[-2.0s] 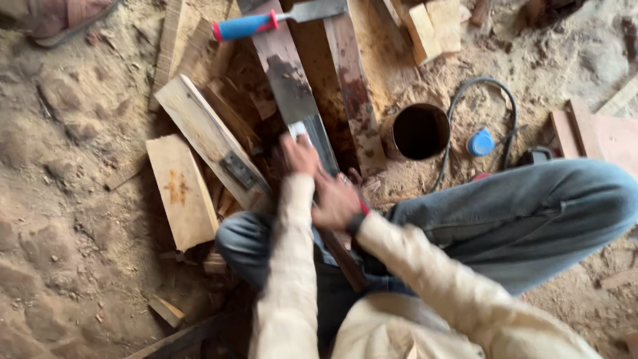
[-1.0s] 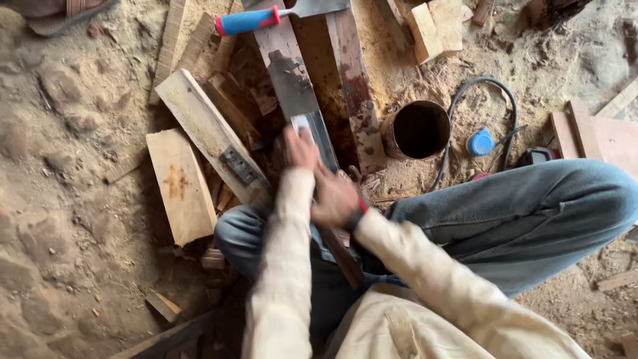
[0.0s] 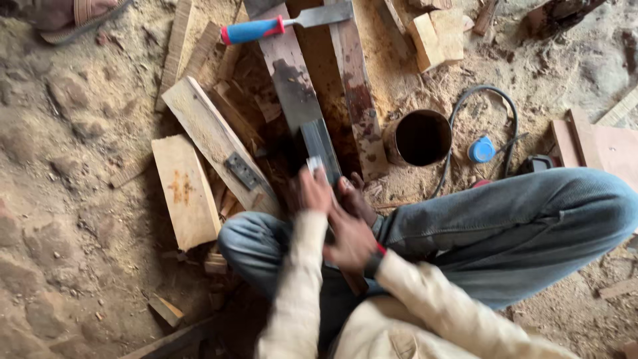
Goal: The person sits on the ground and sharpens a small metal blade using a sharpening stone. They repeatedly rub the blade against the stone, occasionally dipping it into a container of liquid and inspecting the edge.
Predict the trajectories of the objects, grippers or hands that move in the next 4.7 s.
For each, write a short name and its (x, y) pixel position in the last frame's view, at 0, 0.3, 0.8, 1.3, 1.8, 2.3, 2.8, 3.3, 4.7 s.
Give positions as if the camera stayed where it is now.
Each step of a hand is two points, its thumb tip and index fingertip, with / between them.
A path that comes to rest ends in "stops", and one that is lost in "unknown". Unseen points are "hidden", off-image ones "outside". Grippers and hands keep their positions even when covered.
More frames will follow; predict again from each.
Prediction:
small slotted metal blade: (316, 168) (299, 118) (306, 132) (309, 153) (319, 171) (320, 185) (317, 179) (315, 166) (308, 168)
left hand: (318, 155)/(311, 156) (309, 133)/(302, 141) (312, 143)/(306, 148) (312, 151)/(308, 156) (322, 159)/(317, 163) (321, 168)/(315, 173) (317, 164)/(313, 167) (320, 161)/(314, 164) (312, 164)/(306, 169)
right hand: (306, 231)/(316, 186) (298, 214)/(313, 169) (301, 221)/(312, 174) (304, 230)/(313, 177) (311, 236)/(319, 188) (311, 244)/(319, 192) (308, 241)/(316, 194) (309, 238)/(318, 188) (304, 245)/(314, 193)

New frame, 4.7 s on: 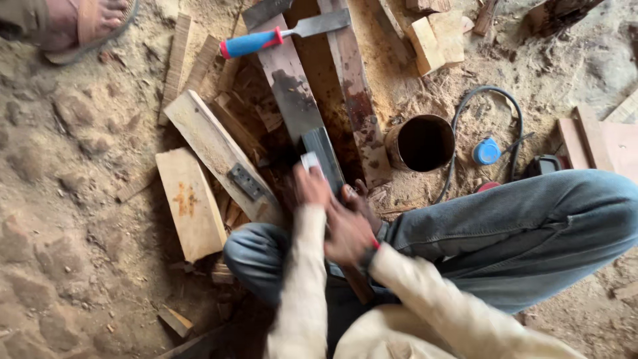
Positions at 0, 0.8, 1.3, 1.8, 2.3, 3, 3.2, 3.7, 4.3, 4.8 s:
small slotted metal blade: (311, 164) (316, 185) (320, 182) (317, 175) (313, 156) (312, 133) (320, 160) (312, 163) (306, 139) (307, 146)
left hand: (315, 160)/(310, 165) (318, 170)/(316, 172) (319, 162)/(315, 162) (318, 164)/(311, 166) (319, 156)/(314, 159) (315, 140)/(313, 147) (324, 154)/(315, 157) (321, 158)/(313, 164) (316, 147)/(309, 154) (318, 152)/(312, 155)
right hand: (306, 239)/(317, 188) (312, 250)/(320, 194) (309, 244)/(318, 195) (308, 241)/(316, 190) (308, 232)/(317, 185) (308, 218)/(318, 167) (313, 236)/(319, 185) (306, 246)/(312, 196) (305, 229)/(319, 179) (306, 234)/(313, 193)

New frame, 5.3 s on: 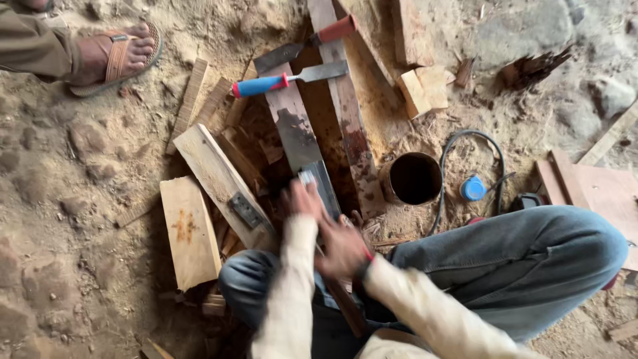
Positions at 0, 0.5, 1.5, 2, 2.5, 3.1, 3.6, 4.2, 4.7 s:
small slotted metal blade: (307, 181) (312, 194) (313, 208) (317, 214) (293, 153) (308, 247) (319, 279) (314, 281) (332, 286)
left hand: (315, 187)/(306, 191) (319, 188)/(313, 195) (319, 193)/(312, 196) (323, 203)/(316, 206) (286, 142)/(291, 143) (299, 243)/(305, 232) (309, 272)/(313, 261) (289, 273)/(308, 266) (312, 279)/(330, 274)
right hand: (306, 261)/(316, 213) (305, 262)/(315, 208) (302, 275)/(311, 220) (302, 279)/(310, 224) (303, 210)/(319, 162) (338, 261)/(331, 239) (321, 248)/(316, 221) (348, 322)/(321, 239) (356, 335)/(339, 236)

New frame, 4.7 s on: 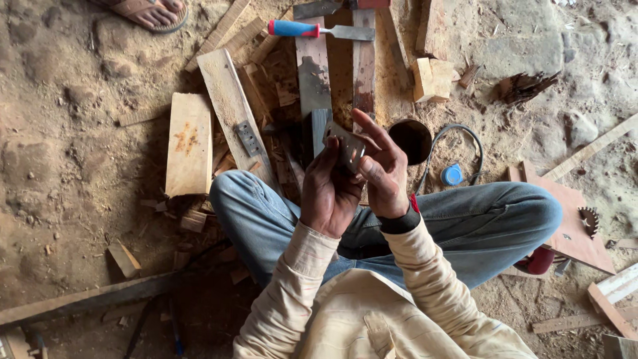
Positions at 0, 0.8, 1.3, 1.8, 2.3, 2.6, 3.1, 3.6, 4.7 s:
small slotted metal blade: (345, 148) (348, 147) (344, 182) (351, 193) (349, 187) (357, 161) hidden hidden (342, 144)
left hand: (328, 145)/(344, 142) (331, 143)/(350, 145) (348, 172)/(346, 169) (354, 184)/(350, 185) (351, 179)/(346, 184) (363, 160)/(356, 157) (407, 142)/(407, 132) (406, 151)/(404, 152) (342, 130)/(338, 126)
right hand: (365, 165)/(359, 113) (365, 166)/(367, 113) (356, 167)/(355, 138) (364, 170)/(361, 156) (398, 152)/(397, 150) (403, 147)/(398, 143) (460, 118)/(464, 105) (459, 118)/(466, 107) (420, 127)/(426, 114)

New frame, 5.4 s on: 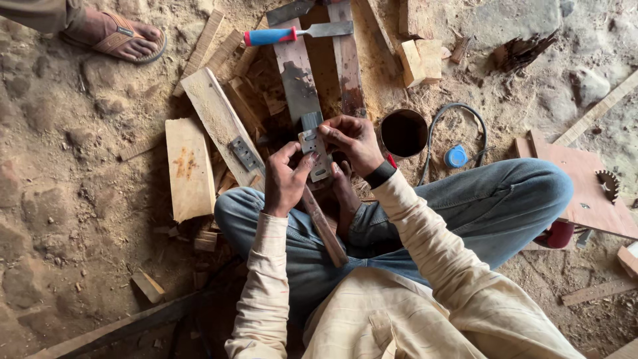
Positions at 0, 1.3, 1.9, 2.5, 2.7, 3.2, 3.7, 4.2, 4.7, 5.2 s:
small slotted metal blade: (315, 156) (308, 126) (308, 116) (313, 123) (305, 83) (310, 98) (315, 121) (315, 135) (315, 134) (310, 119)
left hand: (315, 153)/(314, 151) (310, 122)/(303, 131) (312, 124)/(305, 129) (312, 120)/(307, 124) (309, 115)/(303, 118) (313, 109)/(306, 114) (316, 120)/(309, 124) (316, 131)/(309, 133) (315, 129)/(309, 134) (313, 126)/(307, 132)
right hand: (327, 128)/(323, 130) (314, 171)/(309, 145) (312, 175)/(316, 144) (306, 153)/(312, 122) (302, 141)/(310, 119) (306, 152)/(312, 128) (307, 159)/(314, 130) (307, 165)/(316, 132) (305, 161)/(311, 132) (303, 159)/(313, 130)

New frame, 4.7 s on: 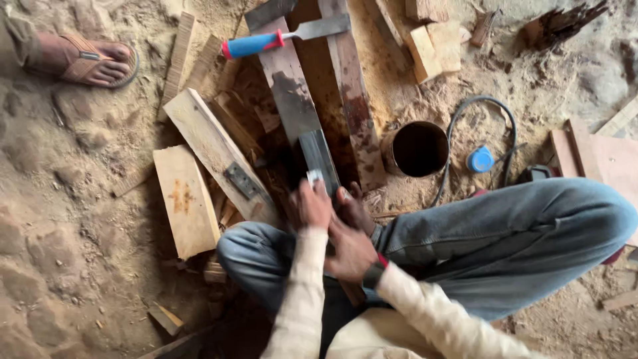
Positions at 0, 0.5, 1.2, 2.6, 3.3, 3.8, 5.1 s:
small slotted metal blade: (315, 181) (307, 162) (307, 140) (312, 167) (303, 141) (296, 130) (306, 150)
left hand: (316, 165)/(309, 168) (313, 160)/(307, 164) (312, 146)/(303, 148) (313, 159)/(305, 160) (309, 150)/(300, 155) (309, 143)/(300, 150) (311, 155)/(300, 153)
right hand: (304, 236)/(309, 190) (302, 231)/(312, 186) (300, 217)/(309, 179) (303, 238)/(313, 183) (301, 228)/(313, 185) (297, 224)/(307, 180) (306, 234)/(313, 191)

